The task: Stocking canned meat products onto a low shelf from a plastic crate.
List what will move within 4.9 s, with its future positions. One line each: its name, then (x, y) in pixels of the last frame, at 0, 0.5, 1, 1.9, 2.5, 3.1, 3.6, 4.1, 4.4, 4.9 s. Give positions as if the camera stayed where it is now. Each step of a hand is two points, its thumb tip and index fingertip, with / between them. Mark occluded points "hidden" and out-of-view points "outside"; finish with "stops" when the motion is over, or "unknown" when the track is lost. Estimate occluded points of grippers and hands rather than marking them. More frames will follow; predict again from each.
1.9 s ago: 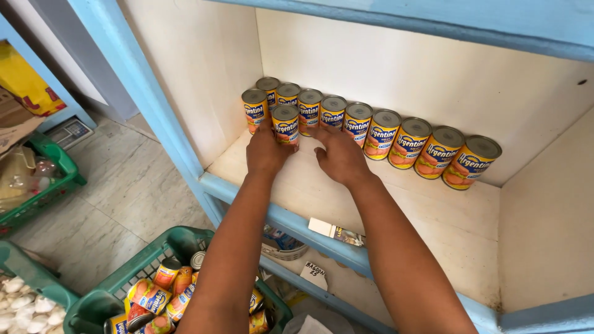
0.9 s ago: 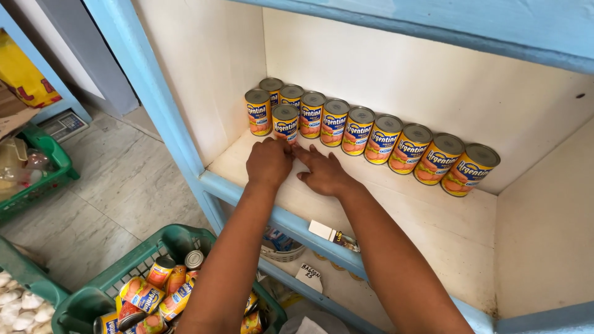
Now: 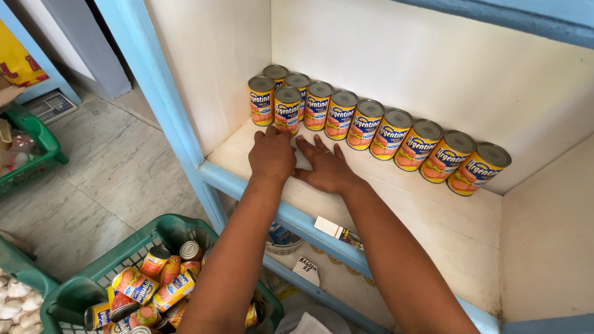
left hand: (290, 152)/(290, 137) (286, 135)/(288, 121) (285, 139)/(288, 100) (286, 112)/(286, 102) (280, 114)/(284, 98) (256, 100)/(252, 92) (267, 106)/(263, 100) (267, 104)/(264, 99) (264, 97)/(262, 93) (265, 101)/(265, 97)
right hand: (291, 174)/(299, 138) (290, 174)/(300, 138) (293, 174)/(302, 138) (296, 176)/(301, 139) (296, 174)/(301, 138) (328, 150)/(324, 150) (320, 168)/(317, 165) (319, 170)/(317, 165) (318, 156)/(316, 152) (334, 210)/(334, 194)

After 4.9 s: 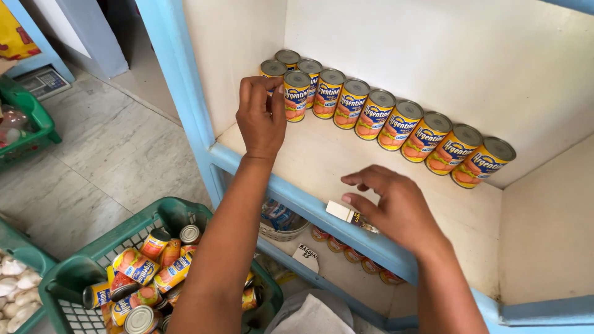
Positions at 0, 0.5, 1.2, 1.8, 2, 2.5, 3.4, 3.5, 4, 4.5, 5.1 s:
yellow Argentina meat loaf can: hidden hidden hidden (226, 286) (227, 285) (235, 283) (304, 169) (315, 153) (324, 153) (321, 140) (320, 130)
left hand: (279, 85)/(280, 80) (265, 130)/(263, 132) (228, 295)/(212, 274) (233, 303)/(216, 271) (230, 319)/(212, 264) (226, 289)/(220, 252) (301, 195)/(282, 134) (312, 174)/(298, 119) (322, 170)/(316, 128) (324, 159)/(315, 125) (324, 146)/(312, 124)
right hand: (346, 197)/(345, 181) (344, 203)/(344, 191) (206, 307)/(205, 295) (235, 274)/(235, 263) (229, 281)/(237, 267) (243, 267)/(222, 284) (311, 192)/(318, 141) (322, 175)/(330, 128) (327, 167)/(340, 125) (333, 152)/(328, 116) (329, 132)/(320, 108)

